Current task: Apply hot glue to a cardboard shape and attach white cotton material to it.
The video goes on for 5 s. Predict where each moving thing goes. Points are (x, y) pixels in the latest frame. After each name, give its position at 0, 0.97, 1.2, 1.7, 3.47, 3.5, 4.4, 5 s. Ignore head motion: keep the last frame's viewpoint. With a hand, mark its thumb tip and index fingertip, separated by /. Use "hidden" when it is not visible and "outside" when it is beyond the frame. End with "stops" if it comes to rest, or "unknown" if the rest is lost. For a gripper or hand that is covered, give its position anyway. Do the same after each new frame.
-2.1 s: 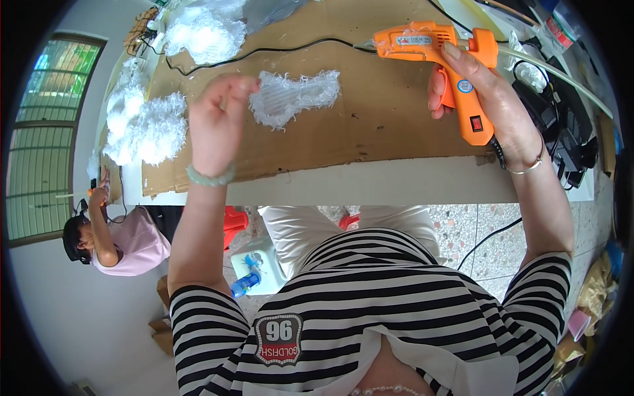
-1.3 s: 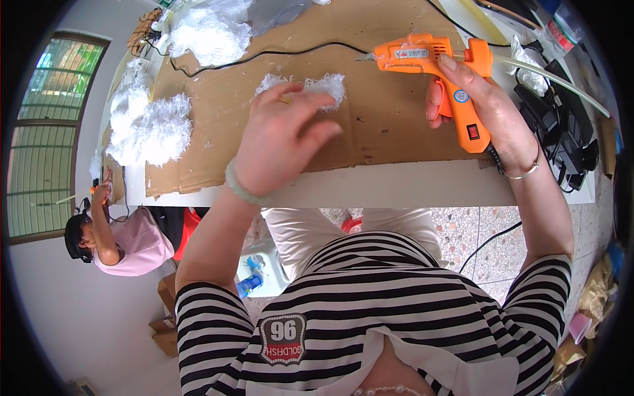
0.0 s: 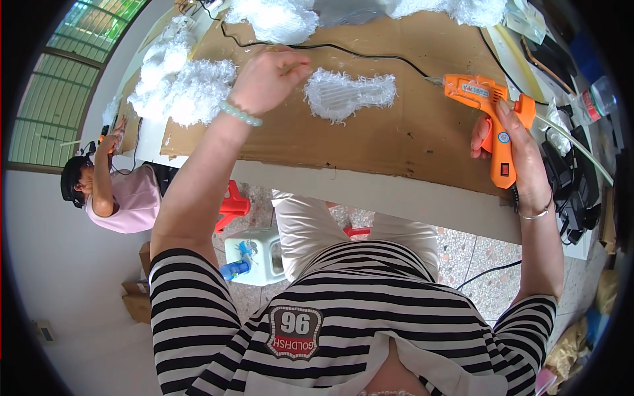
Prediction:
orange hot glue gun: (491, 102) (490, 103) (490, 102) (490, 102) (488, 101) (489, 102) (485, 101) (481, 94)
left hand: (304, 68)/(305, 60) (334, 67)/(333, 66) (344, 80)/(343, 75) (327, 87)/(316, 76) (276, 50)/(284, 46) (281, 49)/(288, 45) (329, 35)/(332, 28) (292, 47)/(301, 56)

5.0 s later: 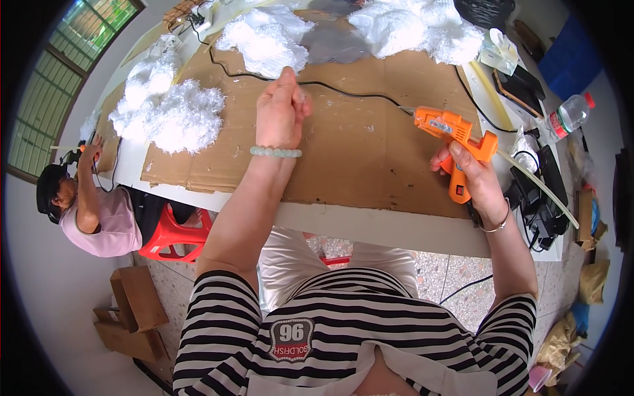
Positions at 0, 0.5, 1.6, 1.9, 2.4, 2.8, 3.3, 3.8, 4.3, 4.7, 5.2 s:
orange hot glue gun: (457, 132) (459, 133) (455, 112) (402, 97) (388, 86) (400, 85) (399, 87) (391, 90) (398, 89) (425, 77) (422, 79)
left hand: (288, 84)/(297, 93) (316, 88)/(313, 75) (344, 103)/(354, 114) (355, 105)/(365, 119) (345, 105)/(356, 106) (322, 90)/(327, 78) (339, 110)/(344, 93) (335, 92)/(348, 94) (361, 109)/(373, 104) (290, 70)/(301, 73) (282, 65)/(276, 60)
right hand: (456, 143)/(443, 156) (459, 142)/(445, 157) (432, 143)/(427, 124) (385, 130)/(381, 112) (371, 115)/(368, 97) (376, 110)/(375, 93) (377, 113)/(372, 99) (372, 116)/(368, 101) (374, 116)/(371, 100) (397, 97)/(399, 83) (402, 92)/(400, 84)

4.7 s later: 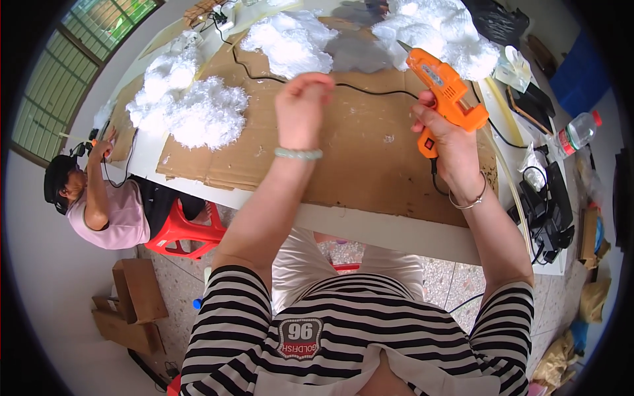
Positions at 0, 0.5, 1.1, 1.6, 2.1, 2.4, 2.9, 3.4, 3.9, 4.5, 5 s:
flat fuzzy white fabric cutout: hidden (300, 54) (271, 62) (283, 95) (291, 117) (331, 156) stops
left hand: (318, 75)/(328, 79) (305, 69)/(300, 64) (252, 24)/(252, 24) (261, 54)/(265, 51) (305, 99)/(305, 97) (377, 128)/(374, 120) (327, 74)/(325, 71) (339, 98)/(339, 97) (195, 157)/(204, 159) (196, 203)/(193, 192) (185, 201)/(188, 195)
right hand: (419, 109)/(422, 95) (423, 104)/(421, 96) (425, 102)/(422, 96) (425, 107)/(421, 99) (421, 105)/(419, 99) (422, 104)/(420, 98) (425, 104)/(422, 98) (425, 105)/(421, 99) (429, 105)/(427, 95) stops

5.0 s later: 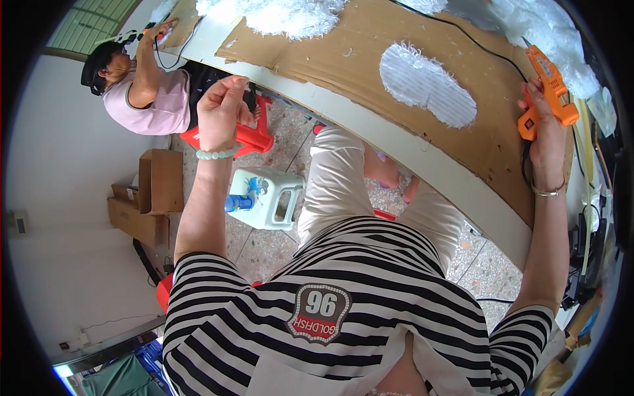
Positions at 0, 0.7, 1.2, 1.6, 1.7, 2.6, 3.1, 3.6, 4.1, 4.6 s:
orange hot glue gun: (548, 87) (547, 85) (549, 85) (550, 85) (548, 85) (549, 92) (546, 90) (541, 88) (523, 90) (530, 88)
flat fuzzy white fabric cutout: (427, 85) (427, 85) (427, 85) (427, 85) (427, 85) (427, 85) (430, 82) (455, 106) (455, 100) (455, 100)
left hand: (241, 86)/(247, 81) (310, 57)/(314, 50) (288, 47)/(284, 62) (259, 160)/(259, 150) (270, 172)/(273, 166) (302, 114)/(303, 105) (436, 113)/(445, 107) (440, 88)/(449, 69) (425, 26)/(422, 25) (448, 77)/(458, 71)

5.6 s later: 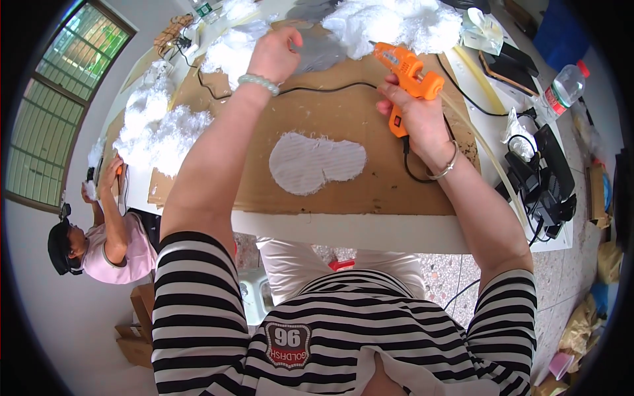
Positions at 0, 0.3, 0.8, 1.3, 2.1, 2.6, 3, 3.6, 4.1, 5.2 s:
orange hot glue gun: (407, 73) (402, 76) (400, 76) (403, 74) (425, 53) (427, 52) (428, 54) (425, 55) (425, 57) (430, 18)
clear plastic cutout: (315, 51) (323, 53) (324, 56) (315, 56) (345, 86) (357, 91) (362, 90) (370, 97) (370, 100) (253, 60)
clear plastic cutout: hidden hidden hidden (316, 56) (346, 86) (357, 91) (362, 91) (372, 95) (373, 98) (359, 32)
left hand: (288, 51)/(295, 40) (321, 49)/(323, 42) (324, 56)/(323, 39) (315, 37)/(314, 32) (351, 60)/(357, 50) (362, 63)/(368, 47) (362, 62)/(366, 43) (376, 81)/(386, 58) (372, 81)/(381, 60) (236, 53)/(234, 43)
right hand: (390, 85)/(390, 79) (381, 90)/(383, 86) (379, 92)/(380, 88) (381, 89)/(383, 85) (398, 68)/(396, 58) (406, 64)/(398, 55) (407, 63)/(401, 58) (414, 59)/(397, 55) (409, 67)/(395, 64) (402, 16)/(400, 13)

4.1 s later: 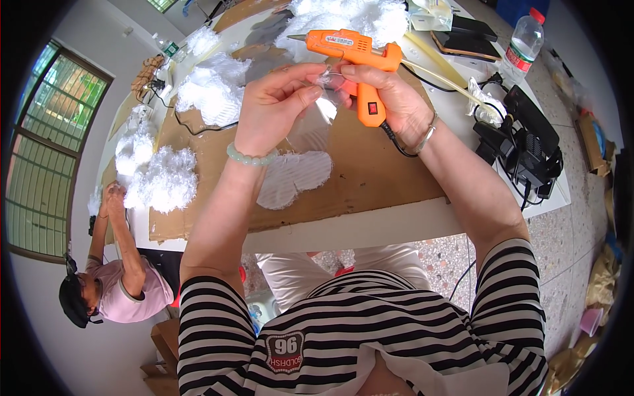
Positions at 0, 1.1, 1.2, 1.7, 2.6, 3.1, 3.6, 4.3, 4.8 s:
orange hot glue gun: (361, 53) (363, 14) (354, 12) (313, 48) (339, 100) (319, 122) stops
clear plastic cutout: (317, 109) (215, 94) (215, 100) (206, 124) (290, 169) (288, 174) (285, 176) (287, 175) (291, 174)
clear plastic cutout: (321, 106) (301, 47) (296, 47) hidden hidden hidden hidden hidden hidden
left hand: (316, 91)/(320, 69) (199, 92)/(196, 82) (194, 97)/(191, 87) (199, 135)/(197, 126) (302, 190)/(311, 176) (284, 196)/(285, 187) (249, 164)/(244, 157) (254, 166)/(249, 168) (257, 177)/(254, 169)
right hand: (346, 68)/(335, 68) (336, 20)/(334, 18) (327, 17)/(325, 14) (291, 25)/(296, 25) (321, 120)/(317, 113) (309, 148)/(304, 139) (310, 147)/(308, 142) stops

